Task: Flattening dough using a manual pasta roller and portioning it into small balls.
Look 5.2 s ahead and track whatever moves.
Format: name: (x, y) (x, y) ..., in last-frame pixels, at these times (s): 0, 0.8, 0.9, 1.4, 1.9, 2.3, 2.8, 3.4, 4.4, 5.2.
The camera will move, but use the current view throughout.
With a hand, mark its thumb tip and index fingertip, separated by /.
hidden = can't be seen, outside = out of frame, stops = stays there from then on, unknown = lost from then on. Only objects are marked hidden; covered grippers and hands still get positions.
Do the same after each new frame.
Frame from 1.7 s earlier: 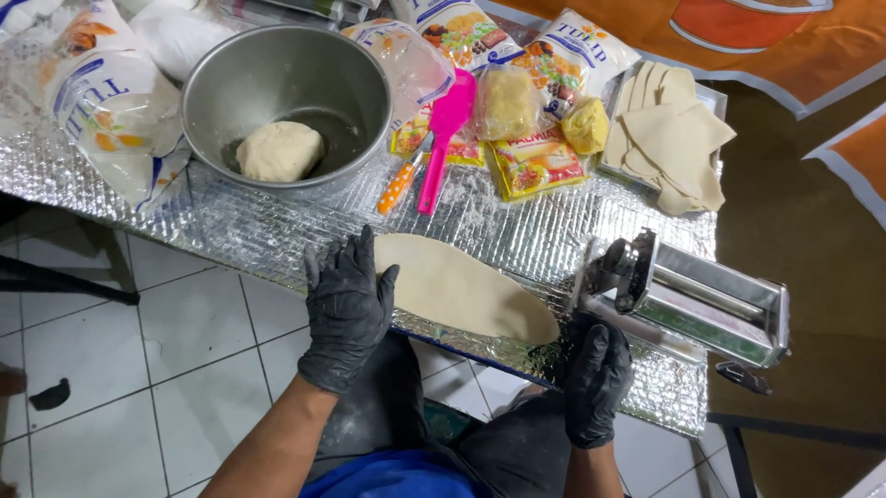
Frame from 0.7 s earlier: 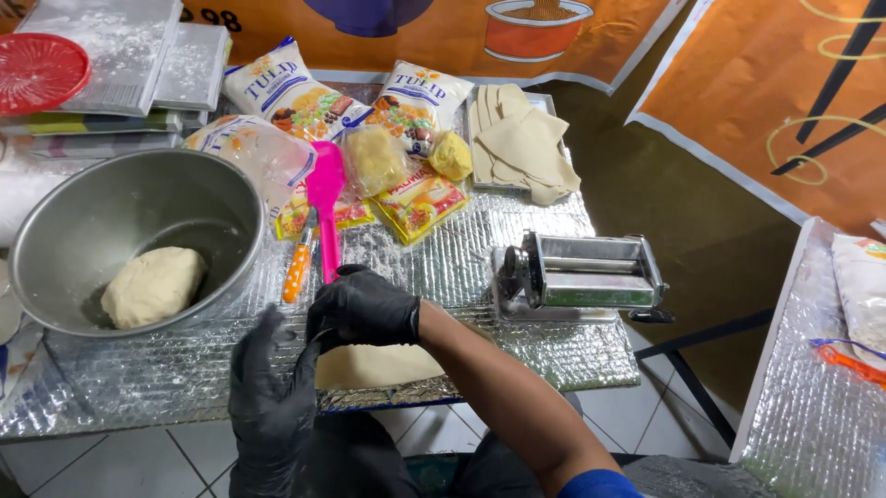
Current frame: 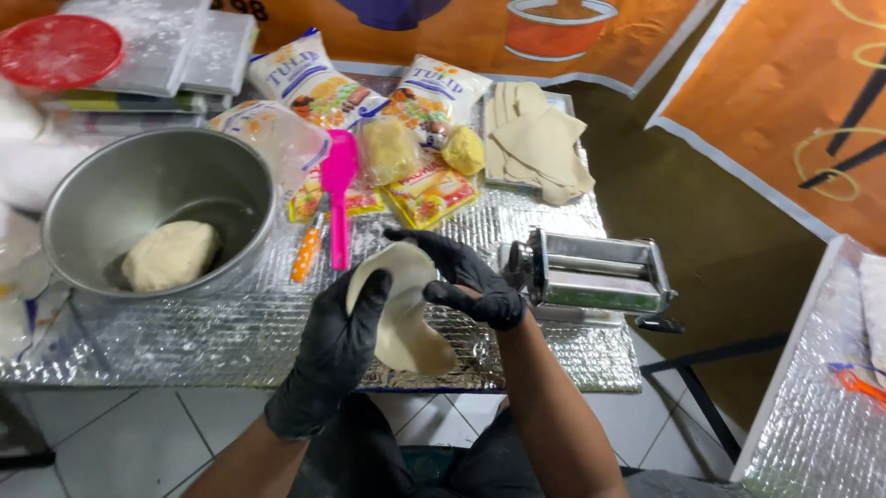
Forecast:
long oval dough sheet: (403, 307) (509, 177) (564, 146) (603, 86) (575, 128) (554, 156) stops
left hand: (389, 273)/(396, 269) (510, 56)/(509, 64) (551, 35)/(537, 51) outside/(577, 17) (594, 53)/(581, 56) (561, 13)/(545, 13) (543, 85)/(540, 98) (519, 204)/(512, 212) (510, 224)/(508, 229) (506, 217)/(501, 225)
right hand: (422, 290)/(392, 232) (549, 275)/(530, 280) (593, 230)/(578, 261) (633, 137)/(612, 153) (579, 167)/(579, 183) (637, 162)/(626, 172) (730, 315)/(659, 327) (582, 323)/(569, 348) (580, 104)/(583, 93) (549, 119)/(546, 107)

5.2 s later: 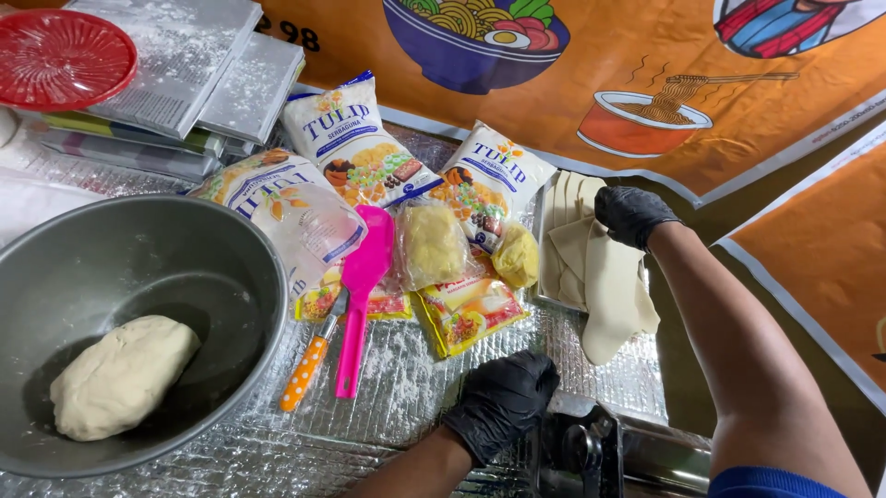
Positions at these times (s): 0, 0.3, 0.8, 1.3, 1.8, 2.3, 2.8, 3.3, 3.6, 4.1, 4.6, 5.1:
long oval dough sheet: (612, 284) (611, 282) (611, 280) (610, 279) (610, 274) (611, 273) (650, 235) (714, 275) (735, 168) (601, 236) stops
left hand: (558, 376)/(548, 378) (557, 375)/(548, 376) (557, 372)/(549, 375) (559, 374)/(551, 374) (551, 375)/(546, 381) (553, 376)/(548, 383) (561, 377)/(553, 383) (553, 377)/(545, 386) (557, 376)/(542, 385) (559, 382)/(545, 393) (569, 400)/(552, 407) (553, 314)/(553, 313)
right hand: (611, 234)/(610, 221) (602, 212)/(591, 207) (604, 214)/(607, 214) (631, 319)/(635, 294) (628, 386)/(605, 350) (628, 371)/(625, 340) (708, 242)/(713, 240) (827, 201)/(817, 204) (841, 142)/(849, 148) (808, 450)/(793, 417) outside outside

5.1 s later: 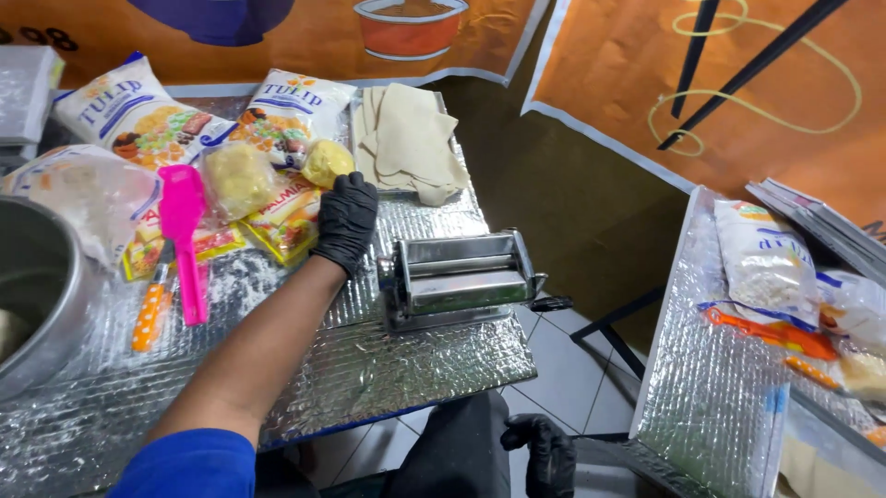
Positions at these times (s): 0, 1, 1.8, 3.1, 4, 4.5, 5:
long oval dough sheet: (404, 130) (404, 130) (402, 134) (703, 373) (713, 392) (729, 396) (721, 399)
metal tray of stacked dough sheets: (406, 142) (409, 139) (410, 152) (694, 390) (705, 414) (725, 424) (704, 401)
left hand: (361, 195)/(365, 195) (363, 178)/(369, 171) (375, 165)/(369, 172) (623, 408)/(627, 375) (637, 460)/(632, 393) (667, 477)/(657, 401) (537, 488)/(541, 456)
right hand: (546, 420)/(509, 421) (567, 141)/(534, 164) (447, 141)/(447, 157) outside/(755, 441) outside outside (665, 458)/(658, 453)

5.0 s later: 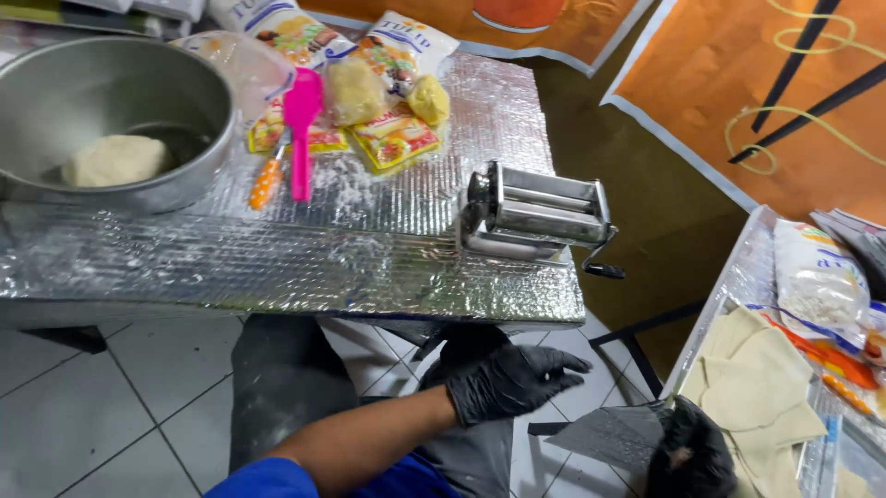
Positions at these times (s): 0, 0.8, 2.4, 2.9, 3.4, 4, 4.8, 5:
empty metal tray: (858, 242) (858, 242) outside (645, 76) (513, 91) (495, 106) stops
left hand: (579, 385)/(584, 365) (391, 284)/(381, 256) (381, 294)/(370, 276) (396, 278)/(380, 260) (398, 271)/(381, 255) (383, 253)/(365, 253) (168, 150)/(105, 110) (162, 158)/(113, 111)
right hand: (688, 410)/(681, 409) (592, 298)/(595, 294) (823, 240)/(822, 239) (669, 161)/(670, 157) (563, 152)/(559, 135) (594, 166)/(591, 152) (446, 253)/(440, 254) (449, 251)/(438, 251)

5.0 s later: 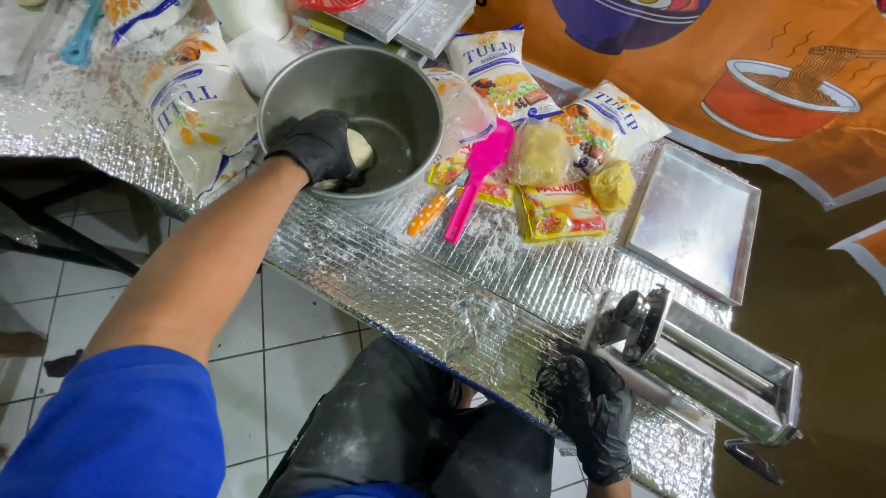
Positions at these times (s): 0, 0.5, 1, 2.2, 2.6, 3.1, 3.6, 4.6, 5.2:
lump of pale dough: (343, 155) (348, 115) (456, 278) (462, 301) (462, 301) (462, 301) (462, 301) (472, 310) (483, 311)
pink plastic spatula: (479, 173) (479, 173) (479, 173) (479, 173) (479, 173) (478, 170) (488, 155) (555, 370) (501, 345)
left hand: (366, 172)/(349, 124) (374, 143)/(348, 83) (455, 291)/(483, 246) (488, 256)/(469, 218) (500, 247)/(468, 218) (482, 230)/(460, 230) (473, 209)/(453, 209) (477, 343)/(485, 276) (486, 319)/(485, 277)
right hand: (578, 360)/(565, 350) (584, 357)/(573, 350) (578, 358)/(566, 355) (579, 363)/(571, 353) (581, 362)/(574, 354) (581, 362)/(572, 354) (581, 363)/(572, 353) (560, 416)/(538, 435) (499, 449)/(527, 398)

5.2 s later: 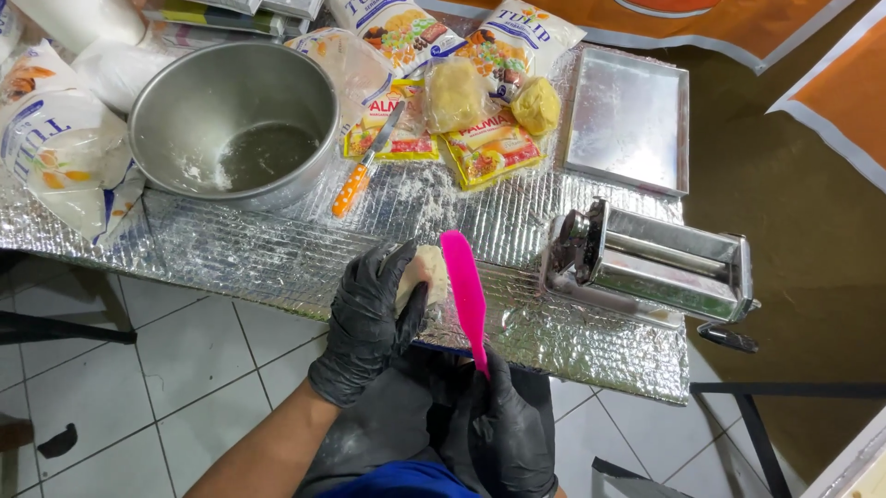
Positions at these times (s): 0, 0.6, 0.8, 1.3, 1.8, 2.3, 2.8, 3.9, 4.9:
lump of pale dough: (418, 278) (421, 275) (418, 277) (409, 272) (413, 262) (397, 265) (404, 260) (389, 257) (389, 233)
pink plastic spatula: (468, 302) (433, 298) (443, 298) (440, 292) (430, 271) (436, 271) (437, 276) (432, 266) (434, 267)
left hand: (425, 285)/(409, 243) (425, 283)/(408, 240) (430, 277)/(407, 240) (421, 265)/(405, 242) (424, 276)/(408, 237) (418, 284)/(404, 243) (419, 284)/(411, 241) (413, 276)/(406, 225) (403, 247)/(393, 210)
right hand: (479, 405)/(494, 348) (445, 405)/(466, 343) (452, 411)/(478, 353) (446, 400)/(476, 349) (405, 439)/(439, 402) (453, 362)/(468, 319) (444, 373)/(470, 337) (445, 351)/(459, 322) (450, 360)/(462, 327)

